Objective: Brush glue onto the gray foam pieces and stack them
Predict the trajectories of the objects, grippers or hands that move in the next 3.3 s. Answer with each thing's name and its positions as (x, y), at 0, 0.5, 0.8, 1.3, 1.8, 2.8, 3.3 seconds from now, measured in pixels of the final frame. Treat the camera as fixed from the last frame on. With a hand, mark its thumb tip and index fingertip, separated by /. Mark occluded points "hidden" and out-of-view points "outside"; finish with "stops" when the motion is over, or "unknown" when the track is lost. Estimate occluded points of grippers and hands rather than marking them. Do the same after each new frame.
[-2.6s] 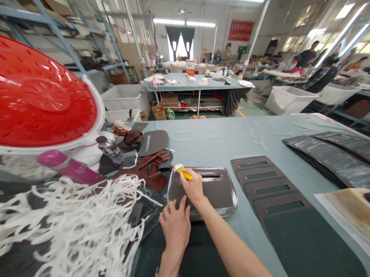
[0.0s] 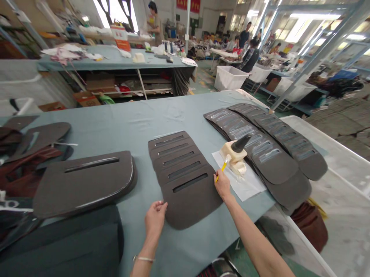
yellow-handled glue brush: (223, 168) (220, 167) (219, 167) (219, 165) (218, 166) (207, 182) (200, 192)
dark green fabric sheet: (66, 250) (66, 250) (66, 250) (66, 250) (66, 250) outside (169, 226)
left hand: (168, 202)/(163, 204) (167, 202)/(163, 203) (168, 202)/(163, 204) (168, 202)/(163, 205) (168, 204)/(163, 205) (100, 275)/(96, 276) (166, 231)/(165, 218)
right hand: (217, 176)/(216, 175) (214, 174)/(214, 174) (214, 174)/(215, 173) (216, 175)/(214, 173) (214, 174)/(214, 173) (199, 192)/(199, 193) (197, 210)/(196, 208)

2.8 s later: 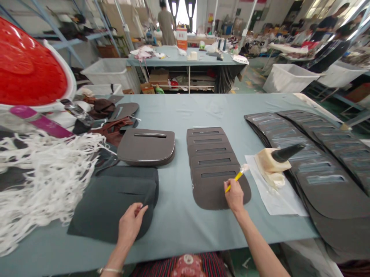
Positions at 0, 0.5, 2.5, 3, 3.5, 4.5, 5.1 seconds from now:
yellow-handled glue brush: (236, 178) (229, 182) (291, 188) (171, 144) (116, 122) (111, 149) (119, 131)
dark green fabric sheet: (116, 204) (196, 201) (219, 197) stops
left hand: (147, 207)/(143, 207) (194, 200)/(194, 191) unknown
right hand: (226, 184)/(226, 185) (223, 196)/(223, 194) (291, 189)/(288, 190) (168, 143)/(173, 143) (112, 123)/(115, 124) (111, 147)/(112, 149) (121, 131)/(124, 132)

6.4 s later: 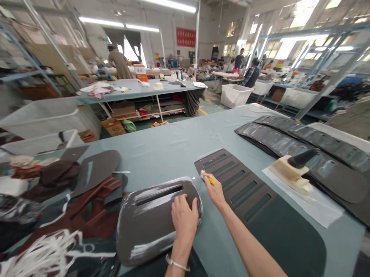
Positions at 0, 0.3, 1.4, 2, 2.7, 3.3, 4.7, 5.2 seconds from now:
yellow-handled glue brush: (208, 178) (201, 176) (212, 190) (208, 189) (202, 198) (205, 190) (327, 216) (322, 215)
gray slotted foam piece: (157, 216) (157, 216) (164, 217) (160, 216) (159, 222) outside (317, 254) (314, 253)
left hand: (194, 200)/(188, 196) (202, 195)/(191, 194) (198, 192)/(192, 195) (195, 191)/(192, 195) (156, 223)/(154, 219) outside (290, 272)/(275, 270) (283, 274)/(274, 270)
right hand: (206, 178)/(203, 176) (200, 178)/(196, 178) (207, 196)/(203, 195) (198, 196)/(200, 192) (197, 210)/(197, 210) (205, 205)/(200, 201) (319, 221)/(319, 222) (312, 220)/(314, 219)

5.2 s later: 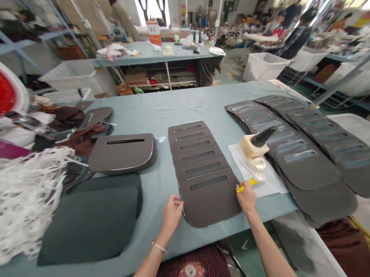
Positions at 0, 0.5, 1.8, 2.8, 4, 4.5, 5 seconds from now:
yellow-handled glue brush: (249, 184) (247, 184) (247, 182) (218, 198) (192, 167) (60, 152) (123, 128)
gray slotted foam piece: (211, 198) (211, 199) (211, 199) (186, 178) stops
dark green fabric sheet: (91, 223) (91, 223) (91, 223) (178, 220) (188, 194) stops
left hand: (182, 202)/(179, 199) (183, 202)/(180, 201) (176, 202)/(179, 199) (169, 220)/(172, 208) (144, 193)/(151, 188) (95, 168)/(98, 160) (95, 167)/(99, 158)
right hand: (238, 186)/(241, 186) (239, 186)/(240, 186) (240, 186)/(240, 184) (208, 208)/(210, 209) (187, 172)/(191, 163) (59, 151)/(61, 151) (118, 126)/(125, 129)

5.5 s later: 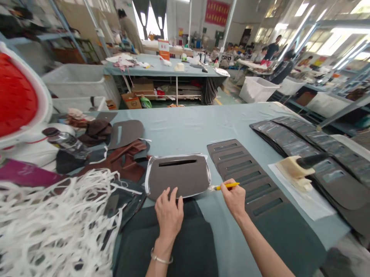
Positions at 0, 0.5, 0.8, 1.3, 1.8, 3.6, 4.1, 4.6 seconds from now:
yellow-handled glue brush: (224, 186) (203, 201) (181, 174) (178, 162) (218, 163) (324, 230) (351, 237) (340, 233)
gray slotted foam piece: (178, 176) (178, 176) (178, 176) (178, 176) (178, 176) (268, 251) (304, 256) (298, 251)
left hand: (179, 198)/(178, 189) (154, 185)/(156, 180) (168, 189)/(167, 180) (168, 188)/(167, 179) (178, 178)/(179, 177) (302, 274)/(274, 241) (304, 268)/(288, 269) (284, 260)/(275, 260)
right hand: (223, 184)/(223, 188) (200, 201)/(200, 200) (181, 175)/(180, 173) (180, 163)/(178, 162) (216, 163)/(214, 161) (326, 234)/(312, 228) (339, 239)/(339, 240) (328, 234)/(328, 233)

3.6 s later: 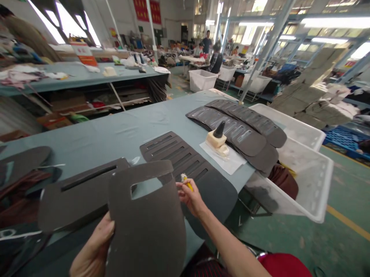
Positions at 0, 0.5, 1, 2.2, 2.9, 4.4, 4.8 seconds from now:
yellow-handled glue brush: (187, 183) (236, 177) (234, 177) (233, 176) (230, 175) (212, 190) (225, 173)
gray slotted foam piece: (147, 222) (211, 205) stops
left hand: (111, 232)/(115, 215) (193, 217)/(187, 224) (190, 218)/(185, 222) (190, 219)/(187, 223) (190, 219)/(186, 223) (195, 220)/(192, 213) (196, 218)/(192, 213)
right hand: (182, 186)/(184, 185) (230, 181)/(231, 182) (228, 181)/(229, 180) (228, 181)/(229, 180) (229, 182)/(226, 178) (210, 192)/(207, 192) (222, 175)/(221, 176)

